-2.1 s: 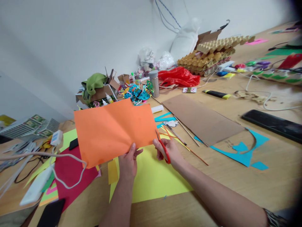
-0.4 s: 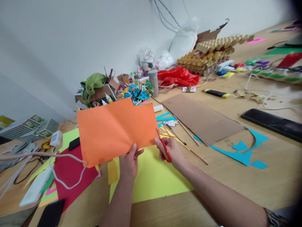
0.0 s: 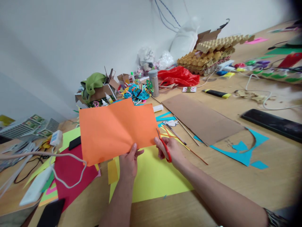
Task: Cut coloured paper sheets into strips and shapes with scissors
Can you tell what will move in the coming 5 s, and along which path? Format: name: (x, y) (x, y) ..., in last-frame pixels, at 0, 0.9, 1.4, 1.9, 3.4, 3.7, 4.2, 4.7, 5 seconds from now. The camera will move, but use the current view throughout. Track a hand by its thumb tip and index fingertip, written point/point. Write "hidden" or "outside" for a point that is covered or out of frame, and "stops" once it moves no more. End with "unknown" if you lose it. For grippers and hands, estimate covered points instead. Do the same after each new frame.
orange paper sheet: (118, 131) (118, 132) (120, 131) (120, 131) (123, 131) (124, 131) (123, 131) (126, 130) (127, 130)
left hand: (138, 144)/(129, 136) (138, 144)/(129, 136) (138, 144)/(130, 136) (139, 144)/(131, 137) (141, 145)/(132, 137) (141, 145)/(133, 138) stops
right hand: (153, 139)/(160, 149) (154, 137)/(159, 151) (154, 137)/(160, 149) (153, 139)/(162, 149) (156, 136)/(163, 146) (155, 136)/(163, 146) (155, 136)/(161, 147) (156, 135)/(162, 144) (157, 133)/(162, 144)

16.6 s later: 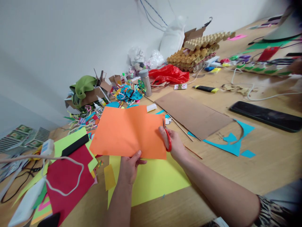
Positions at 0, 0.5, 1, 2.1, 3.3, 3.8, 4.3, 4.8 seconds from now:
orange paper sheet: (131, 132) (131, 132) (131, 132) (133, 133) (125, 133) (113, 136) (114, 137) (115, 134)
red-handled scissors: (167, 133) (168, 133) (168, 133) (169, 132) (166, 136) (175, 130) (169, 132) (161, 139)
left hand: (143, 151)/(136, 143) (144, 151)/(137, 143) (144, 151)/(137, 143) (144, 152)/(138, 145) (139, 150)/(133, 145) (131, 147)/(125, 144) (132, 147)/(125, 142) (136, 147)/(127, 140)
right hand: (159, 127)/(155, 135) (160, 126)/(156, 135) (160, 126)/(155, 134) (161, 125)/(160, 135) (162, 122)/(161, 137) (174, 117)/(170, 130) (160, 124)/(162, 134) (152, 142)/(157, 140)

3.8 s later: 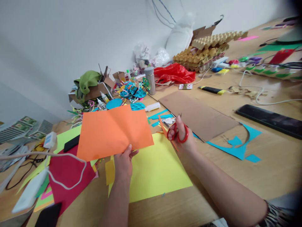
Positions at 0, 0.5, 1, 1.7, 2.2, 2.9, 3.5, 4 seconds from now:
orange paper sheet: (116, 132) (117, 133) (118, 130) (106, 135) (107, 135) (118, 129) (128, 132) (131, 131)
red-handled scissors: (179, 130) (173, 131) (164, 138) (159, 146) (160, 145) (171, 134) (168, 136) (166, 137)
left hand: (133, 145)/(127, 141) (134, 144)/(127, 139) (138, 145)/(129, 137) (131, 143)/(119, 136) (131, 143)/(120, 136) (137, 144)/(128, 137) (141, 146)/(135, 140) (136, 145)/(131, 138)
right hand: (179, 117)/(173, 130) (164, 123)/(165, 133) (155, 140)/(160, 139) (148, 142)/(155, 154) (148, 141)/(155, 152) (165, 126)/(163, 135) (157, 137)/(162, 134) (157, 140)/(161, 136)

